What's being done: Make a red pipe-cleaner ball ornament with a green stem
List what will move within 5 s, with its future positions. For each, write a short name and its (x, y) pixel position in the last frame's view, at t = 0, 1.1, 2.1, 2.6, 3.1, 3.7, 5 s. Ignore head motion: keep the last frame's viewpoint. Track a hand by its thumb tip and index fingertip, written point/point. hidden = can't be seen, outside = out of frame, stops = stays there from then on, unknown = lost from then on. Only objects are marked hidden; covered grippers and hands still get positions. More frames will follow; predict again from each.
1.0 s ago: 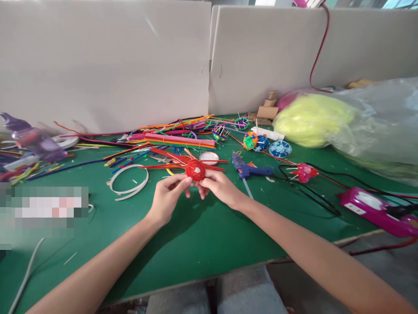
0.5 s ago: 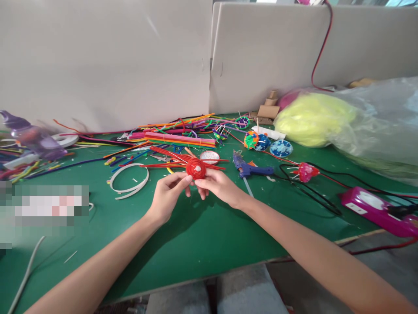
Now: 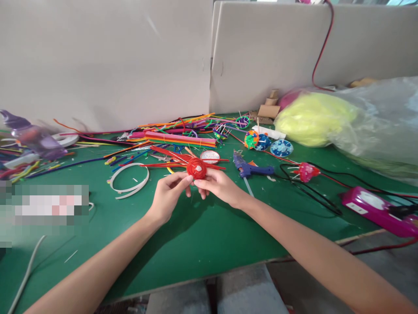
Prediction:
right hand: (193, 182)/(194, 182) (199, 176)/(198, 185) (201, 175)/(197, 185) (201, 177)/(201, 180) (201, 171)/(203, 174) (202, 171)/(198, 180) (198, 177)/(205, 185)

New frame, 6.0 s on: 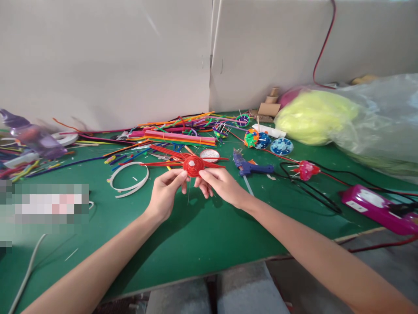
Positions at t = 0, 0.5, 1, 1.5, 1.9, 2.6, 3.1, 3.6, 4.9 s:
right hand: (199, 171)/(198, 186) (196, 177)/(197, 187) (200, 179)/(205, 189) (199, 180)/(205, 188) (200, 180)/(206, 188) (201, 180)/(205, 188) (200, 179)/(203, 188) (200, 181)/(207, 190) (200, 181)/(203, 188)

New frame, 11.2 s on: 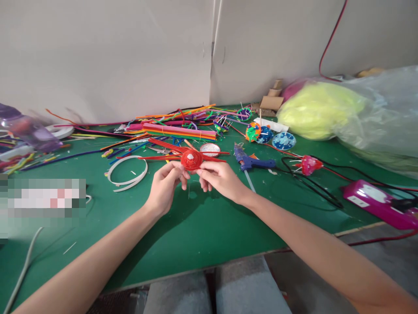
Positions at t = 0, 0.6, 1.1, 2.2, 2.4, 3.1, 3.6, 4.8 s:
left hand: (185, 168)/(186, 174) (190, 166)/(188, 174) (187, 163)/(188, 172) (187, 164)/(188, 170) (188, 164)/(189, 170) (188, 165)/(188, 173) (189, 167)/(190, 164) (191, 169)/(192, 169)
right hand: (197, 171)/(198, 180) (197, 171)/(197, 180) (199, 171)/(200, 182) (198, 170)/(201, 180) (198, 171)/(200, 180) (198, 171)/(200, 181) (201, 166)/(194, 168) (194, 174)/(191, 172)

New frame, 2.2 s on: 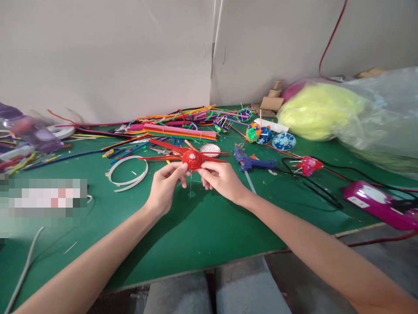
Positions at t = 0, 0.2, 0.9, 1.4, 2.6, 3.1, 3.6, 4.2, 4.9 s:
right hand: (198, 170)/(201, 180) (199, 171)/(200, 180) (199, 171)/(201, 181) (201, 167)/(194, 168) (194, 175)/(192, 172) (194, 176)/(190, 169) (195, 170)/(191, 171) (194, 174)/(195, 143) (199, 168)/(194, 155)

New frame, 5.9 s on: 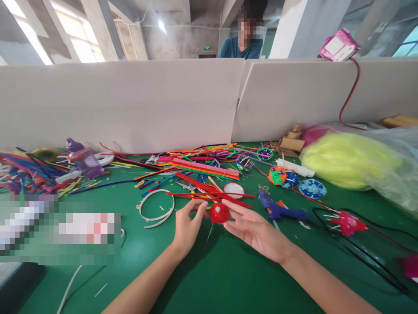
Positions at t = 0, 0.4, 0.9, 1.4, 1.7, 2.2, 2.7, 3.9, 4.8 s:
green pipe cleaner: hidden hidden hidden (199, 169) (201, 169) (201, 155) (189, 148) (190, 178) (223, 232)
bundle of pink and orange pipe cleaners: (206, 168) (206, 168) (206, 168) (206, 168) (207, 165) (210, 166) (204, 158) stops
left hand: (207, 202)/(208, 208) (210, 206)/(214, 207) (209, 207)/(214, 211) (208, 209)/(215, 214) (209, 211)/(216, 216) (208, 211)/(216, 216) (208, 210)/(216, 215) (211, 210)/(218, 212) (226, 219)/(223, 205)
right hand: (234, 219)/(223, 200) (230, 215)/(223, 200) (235, 196)/(231, 199) (205, 172)/(204, 174) (207, 169)/(206, 171) (201, 153)/(200, 153) (195, 143)/(193, 144) (212, 175)/(208, 178) (227, 222)/(219, 203)

